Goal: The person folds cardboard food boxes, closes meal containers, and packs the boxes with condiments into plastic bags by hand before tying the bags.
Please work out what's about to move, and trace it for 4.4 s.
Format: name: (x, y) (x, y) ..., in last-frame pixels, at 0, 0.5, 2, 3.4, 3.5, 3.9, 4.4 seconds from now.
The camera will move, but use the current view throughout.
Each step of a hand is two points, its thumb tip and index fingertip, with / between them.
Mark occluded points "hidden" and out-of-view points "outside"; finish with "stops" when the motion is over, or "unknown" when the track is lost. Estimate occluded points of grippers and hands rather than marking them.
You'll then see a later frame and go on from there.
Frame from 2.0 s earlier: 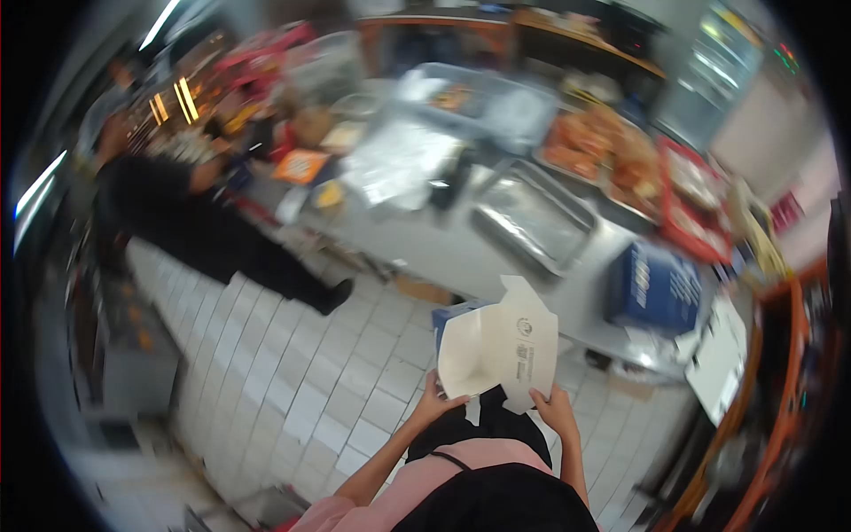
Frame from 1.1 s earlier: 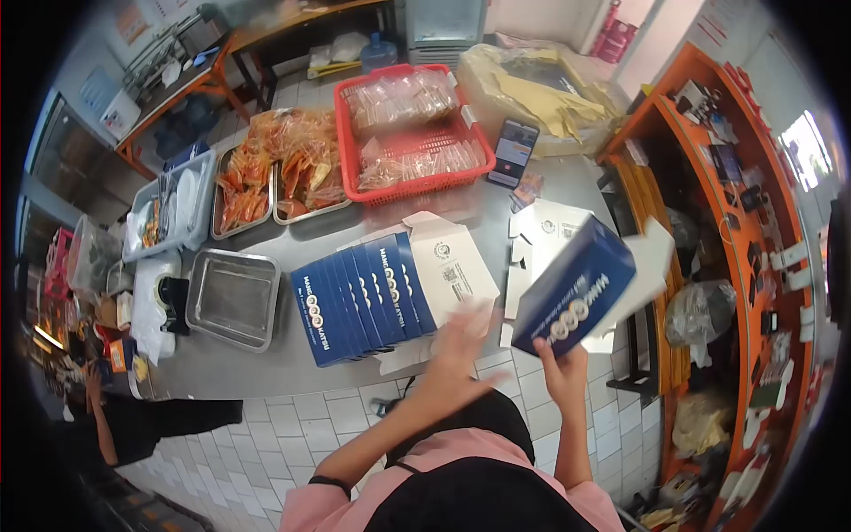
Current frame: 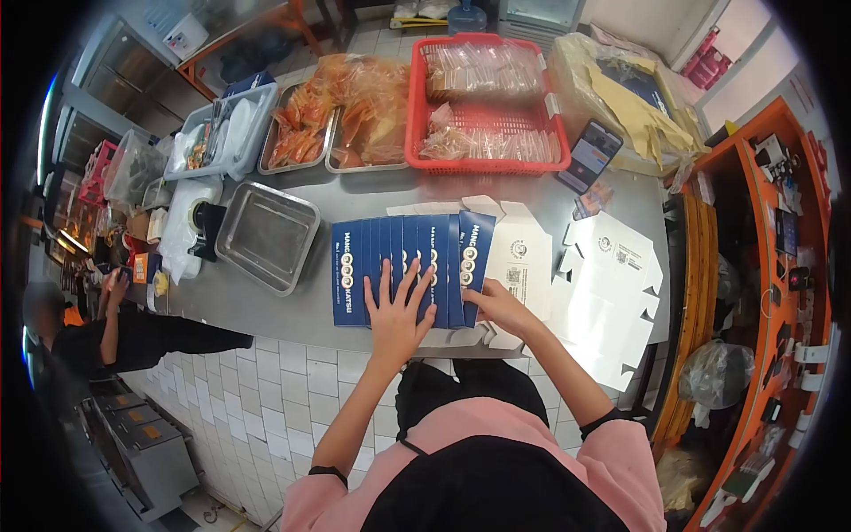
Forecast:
left hand: (433, 306)/(431, 270) (461, 217)/(458, 201) (466, 205)/(464, 200) stops
right hand: (463, 288)/(455, 290) (496, 227)/(492, 194) (481, 229)/(469, 215) (491, 269)/(485, 260) (540, 231)/(538, 218) (604, 184)/(601, 156) (586, 198)/(588, 173)

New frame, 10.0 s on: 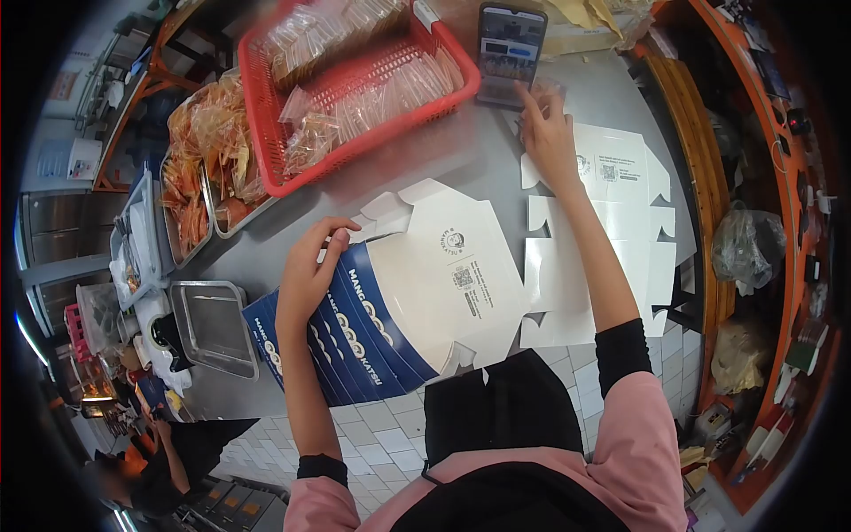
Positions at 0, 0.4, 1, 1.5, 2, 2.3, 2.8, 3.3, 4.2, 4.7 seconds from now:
blue and white folded cardboard box: (424, 285) (425, 286) (425, 285) (425, 288) (426, 287) (425, 287) (422, 289) (399, 300) stops
left hand: (342, 233)/(350, 231) (342, 233)/(350, 231) (341, 234)/(349, 231) (340, 236)/(348, 233) (340, 235)/(349, 232) (341, 234)/(350, 232) (339, 234)/(348, 233) (217, 353)/(220, 343) (383, 459)/(388, 454) (337, 459)/(343, 456)
right hand: (527, 125)/(519, 85) (527, 125)/(517, 85) (529, 120)/(516, 88) (529, 125)/(520, 86) (528, 122)/(513, 91) (525, 121)/(512, 95) (517, 123)/(524, 80) (447, 236)/(444, 230) (244, 421)/(240, 416) (203, 409)/(204, 406)

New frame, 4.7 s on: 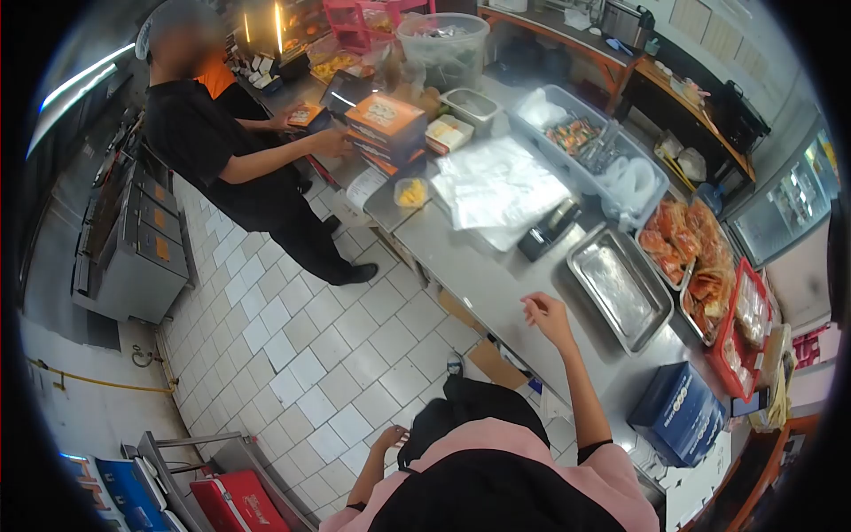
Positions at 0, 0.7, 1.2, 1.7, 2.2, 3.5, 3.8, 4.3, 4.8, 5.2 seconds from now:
clear plastic bag: (495, 184) (495, 184) (495, 184) (495, 184) (495, 184) (496, 198) (490, 199) (486, 205) (490, 198) (488, 198)
left hand: (405, 427)/(407, 429) (362, 308)/(367, 313) (410, 229)/(416, 230) (454, 196)/(456, 189) (470, 181)/(480, 150) (459, 201)/(472, 174) (460, 203)/(473, 178) (461, 207)/(476, 183) (477, 204)/(477, 175) (469, 199)/(478, 182)
right hand: (528, 301)/(524, 298) (506, 187)/(510, 192) (476, 199)/(489, 177) (481, 181)/(498, 153) (479, 188)/(491, 173) (462, 205)/(471, 197) (472, 212)/(478, 210) (476, 208)/(484, 202) (482, 177)/(486, 179) (475, 202)/(483, 199)

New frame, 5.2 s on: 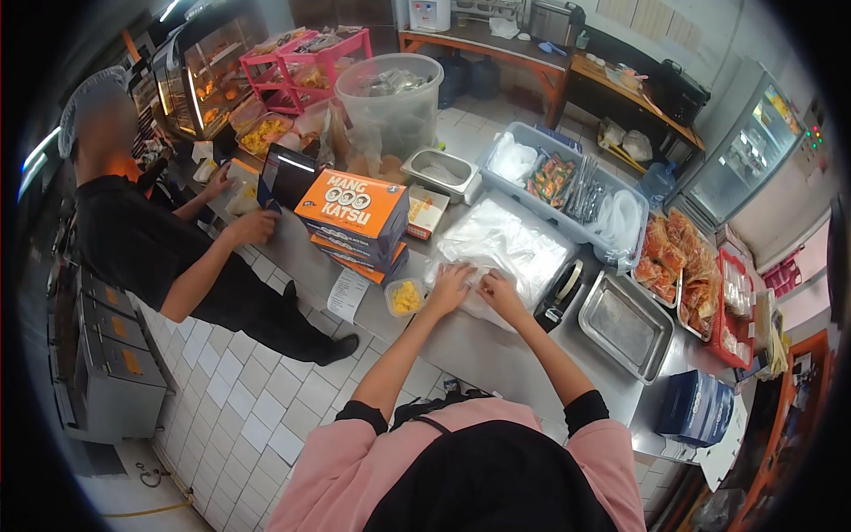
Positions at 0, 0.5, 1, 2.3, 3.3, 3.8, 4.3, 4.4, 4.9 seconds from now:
clear plastic bag: (484, 277) (483, 281) (489, 278) (488, 338) (462, 475) (535, 492) (427, 502) (424, 483) (449, 455)
left hand: (468, 288)/(474, 268) (471, 299)/(476, 268) (477, 289)/(468, 255) (321, 335)/(377, 327) (489, 514)/(485, 509) outside/(543, 511) (320, 518)/(316, 529) (326, 510)/(323, 514) (382, 472)/(357, 457)
right hand: (477, 292)/(485, 288) (475, 284)/(478, 282) (480, 248)/(475, 260) (700, 280)/(710, 284) (534, 483)/(531, 463) (530, 524)/(531, 513) (581, 455)/(590, 464) (563, 443)/(569, 448) (513, 428)/(510, 432)

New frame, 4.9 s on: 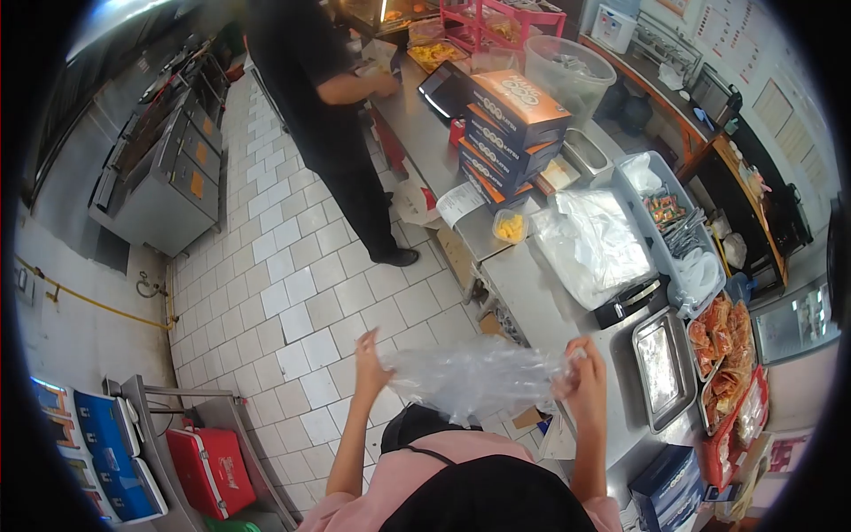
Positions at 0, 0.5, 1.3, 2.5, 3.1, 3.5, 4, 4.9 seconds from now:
clear plastic bag: (476, 376) (486, 305) (515, 318) (656, 438) (595, 421) (639, 468) (630, 407) (603, 382)
orange and blue closed meal box: (520, 102) (517, 101) (631, 126) (602, 400) (614, 408) (619, 407) (607, 380) (616, 388)
left hand: (395, 368)/(385, 339) (443, 329)/(444, 300) (583, 356)/(574, 345) (635, 522)/(645, 517) (567, 413)/(575, 384) (578, 486)/(606, 462) (619, 408)/(621, 385) (543, 344)/(559, 350)
right hand: (570, 355)/(567, 356) (532, 123)/(544, 99) (638, 132)/(656, 80) (588, 395)/(632, 388) (616, 413)/(639, 414) (618, 403)/(650, 410) (589, 390)/(604, 378) (623, 298)/(614, 287)

